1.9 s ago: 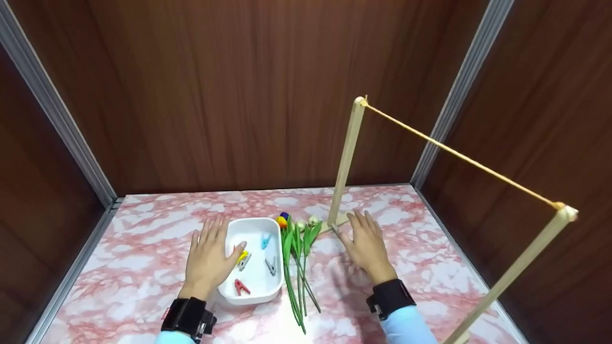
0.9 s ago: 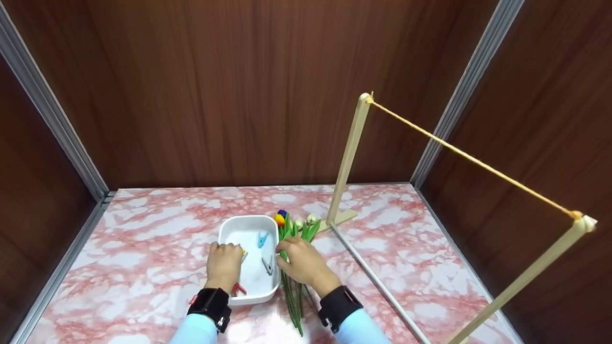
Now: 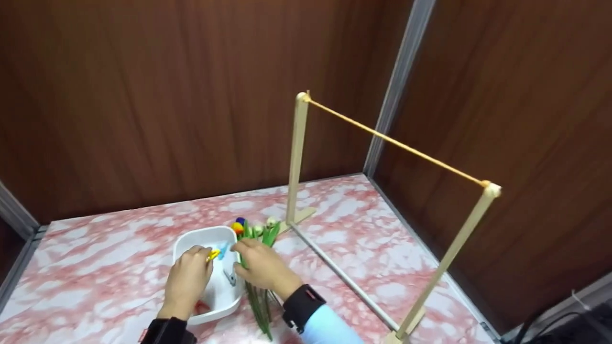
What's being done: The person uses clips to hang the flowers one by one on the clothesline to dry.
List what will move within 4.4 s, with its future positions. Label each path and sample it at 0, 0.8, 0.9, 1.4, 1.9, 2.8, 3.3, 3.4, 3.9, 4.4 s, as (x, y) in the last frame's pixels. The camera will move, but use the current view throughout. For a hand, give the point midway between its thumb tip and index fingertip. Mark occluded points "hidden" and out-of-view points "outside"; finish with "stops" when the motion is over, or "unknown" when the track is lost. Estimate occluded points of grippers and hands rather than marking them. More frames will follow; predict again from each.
yellow clothespin: (214, 254) (231, 236) (234, 231) (233, 231) (235, 235) (280, 207) (290, 206) (292, 205) (290, 212) (294, 207)
blue tulip: (247, 232) (247, 232) (247, 232) (247, 232) (247, 232) (247, 232) (247, 232) (247, 232) (239, 246) (233, 230)
left hand: (219, 252) (230, 228) (230, 225) (238, 228) (242, 234) (258, 262) (270, 265) (269, 265) (269, 264) (267, 236)
right hand: (241, 252) (236, 237) (238, 235) (239, 238) (239, 237) (280, 205) (294, 201) (293, 201) (292, 207) (297, 203)

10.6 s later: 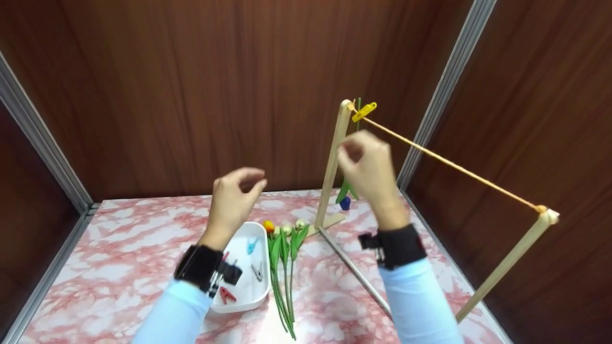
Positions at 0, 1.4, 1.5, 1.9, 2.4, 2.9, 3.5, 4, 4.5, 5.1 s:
white tulip: (286, 260) (285, 262) (284, 261) (287, 241) (295, 223) (287, 223) (287, 228) (292, 238) (290, 254) (288, 246)
left hand: (271, 174) (273, 272) (272, 272) (273, 265) (278, 242) (288, 223) (290, 224) (255, 251) (249, 267) (238, 283)
right hand: (343, 146) (289, 274) (289, 271) (290, 244) (297, 213) (287, 214) (289, 216) (298, 244) (296, 266) (275, 258)

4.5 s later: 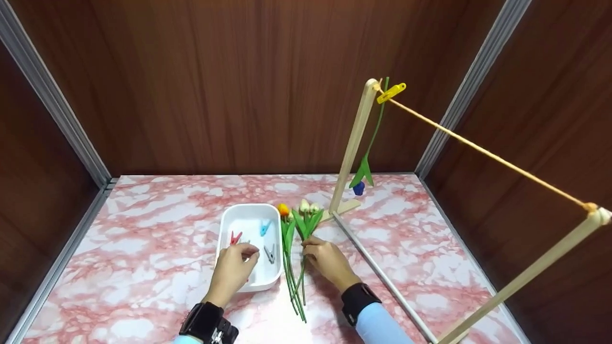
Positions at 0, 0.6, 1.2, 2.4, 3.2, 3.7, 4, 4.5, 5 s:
white tulip: (306, 241) (308, 234) (308, 234) (308, 234) (308, 234) (308, 234) (308, 234) (312, 239) (320, 216)
red clothespin: hidden hidden hidden (290, 221) (311, 220) (314, 231) (317, 233) (316, 234) (328, 221)
left hand: (262, 249) (250, 264) (259, 261) (294, 221) (301, 248) (308, 264) (311, 264) (313, 263) (324, 227)
right hand: (309, 250) (288, 241) (292, 243) (291, 218) (309, 211) (315, 218) (319, 221) (318, 224) (336, 209)

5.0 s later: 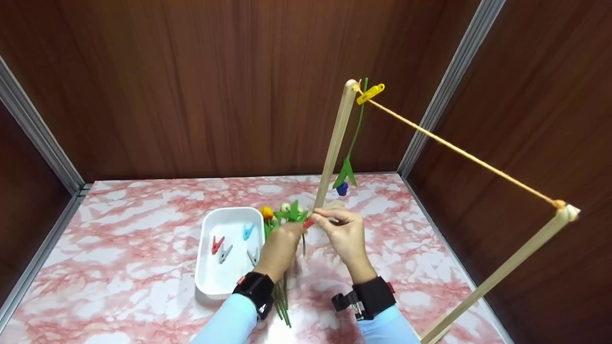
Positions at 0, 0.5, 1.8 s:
white tulip: (295, 220) (301, 210) (374, 157)
red clothespin: (308, 224) (332, 202) (397, 105)
left hand: (308, 229) (307, 182) (380, 126)
right hand: (318, 211) (344, 192) (414, 81)

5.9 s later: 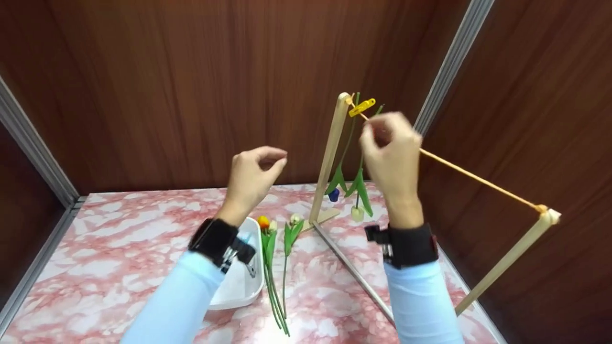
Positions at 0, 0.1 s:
left hand: (291, 154) (282, 164)
right hand: (371, 122) (356, 141)

